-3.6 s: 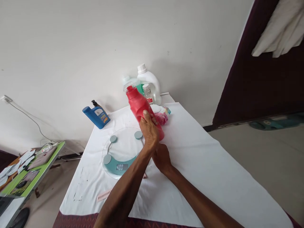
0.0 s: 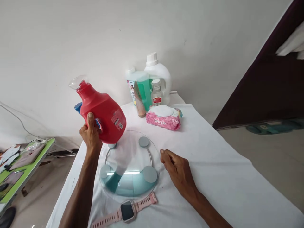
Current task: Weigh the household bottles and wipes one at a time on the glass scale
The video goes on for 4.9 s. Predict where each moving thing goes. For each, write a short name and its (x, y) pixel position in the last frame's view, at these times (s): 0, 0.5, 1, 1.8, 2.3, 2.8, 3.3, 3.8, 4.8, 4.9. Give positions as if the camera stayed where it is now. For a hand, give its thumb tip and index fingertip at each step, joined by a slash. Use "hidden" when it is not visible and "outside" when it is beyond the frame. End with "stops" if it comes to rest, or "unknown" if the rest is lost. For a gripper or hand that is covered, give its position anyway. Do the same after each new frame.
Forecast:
red detergent bottle: (103, 115) (109, 100) (106, 100) stops
beige squeeze tube: (139, 100) (139, 100) (139, 100) (126, 118) (113, 137) (117, 135) (117, 135) (117, 135) (97, 110) (94, 110)
left hand: (90, 111)/(93, 127) (102, 98)/(105, 107) (114, 97)/(101, 97) unknown
right hand: (161, 150)/(168, 165) (162, 149)/(169, 164) (161, 148)/(169, 164) (164, 150)/(168, 165) (161, 153)/(164, 167) (160, 155)/(164, 169) (158, 155)/(162, 168) (158, 155)/(162, 168) (160, 151)/(166, 165) (160, 150)/(166, 165)

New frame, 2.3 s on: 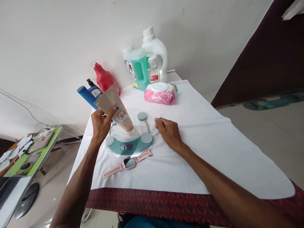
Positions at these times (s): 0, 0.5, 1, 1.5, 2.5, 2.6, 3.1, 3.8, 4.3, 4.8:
beige squeeze tube: (115, 109) (118, 108) (118, 108) (118, 108) (99, 93) stops
pink wet wipes pack: (160, 93) (160, 93) (160, 93) (160, 93) (160, 93) (160, 93) (160, 93) (162, 96) (151, 93) (125, 126)
left hand: (116, 107)/(115, 112) (93, 125)/(100, 128) (99, 133)/(102, 134) (118, 123)/(112, 117) (106, 98)/(102, 98) (106, 97)/(102, 99) (121, 93)/(103, 87) (161, 102)/(156, 87) (151, 96)/(143, 88) (126, 127)/(116, 121)

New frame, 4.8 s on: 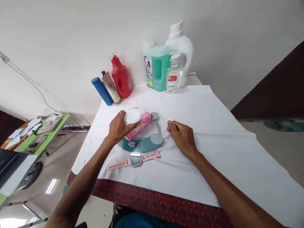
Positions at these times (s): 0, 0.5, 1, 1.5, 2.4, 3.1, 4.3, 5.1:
pink wet wipes pack: (136, 123) (136, 123) (136, 123) (136, 123) (136, 123) (108, 110) stops
small clear bottle with white cap: (173, 75) (173, 75) (173, 75) (173, 75) (173, 75) (173, 75) (175, 73) (133, 114)
left hand: (137, 124)/(128, 116) (135, 132)/(126, 115) (129, 134)/(116, 118) (130, 134)/(116, 118) (137, 136)/(119, 116) (108, 115)/(101, 113) (178, 69)/(172, 71) (135, 109)/(130, 109)

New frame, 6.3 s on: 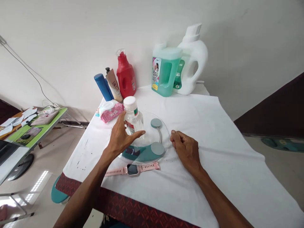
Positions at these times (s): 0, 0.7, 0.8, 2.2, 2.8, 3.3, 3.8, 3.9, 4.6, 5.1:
small clear bottle with white cap: (133, 118) (124, 86) (126, 89) (122, 83) stops
translucent jug of green liquid: (165, 70) (165, 70) (165, 70) (156, 74) (134, 93) (129, 107) (131, 106) stops
left hand: (142, 131)/(131, 113) (130, 89)/(122, 86) (130, 92)/(123, 89) (161, 62)/(155, 73) (130, 82)/(119, 101) (128, 106)/(119, 121) (99, 122)/(109, 124) (90, 125)/(102, 128) (94, 130)/(101, 134) (103, 120)/(111, 125)
right hand: (172, 131)/(174, 144) (174, 128)/(176, 142) (174, 128)/(177, 142) (176, 128)/(180, 142) (174, 129)/(176, 143) stops

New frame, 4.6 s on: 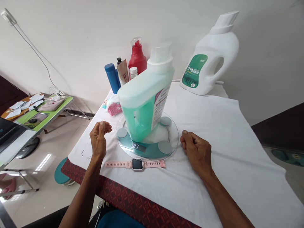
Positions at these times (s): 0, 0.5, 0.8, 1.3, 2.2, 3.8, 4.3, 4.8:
translucent jug of green liquid: (147, 99) (147, 99) (146, 101) (167, 63) (164, 67) (141, 65) stops
white detergent jug with green label: (210, 58) (210, 58) (210, 58) (210, 58) (210, 58) (207, 63) (216, 67) (193, 79)
left hand: (103, 121)/(109, 125) (115, 111)/(121, 117) (138, 99)/(133, 119) (163, 36)/(148, 66) (160, 69)/(151, 73) (118, 115)/(121, 116) stops
right hand: (183, 130)/(183, 143) (184, 130)/(184, 143) (188, 129)/(187, 143) (193, 128)/(192, 143) (188, 129)/(187, 144) (206, 58)/(222, 58) (211, 66)/(217, 70) unknown

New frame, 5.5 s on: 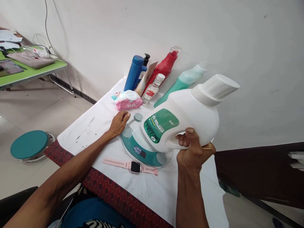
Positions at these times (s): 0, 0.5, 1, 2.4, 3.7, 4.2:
white detergent jug with green label: (183, 118) (181, 118) (181, 118) (186, 120) hidden (192, 100)
right hand: (187, 127)/(187, 142) (195, 148)/(182, 154) (194, 147)/(180, 153) (216, 120)/(208, 139) unknown

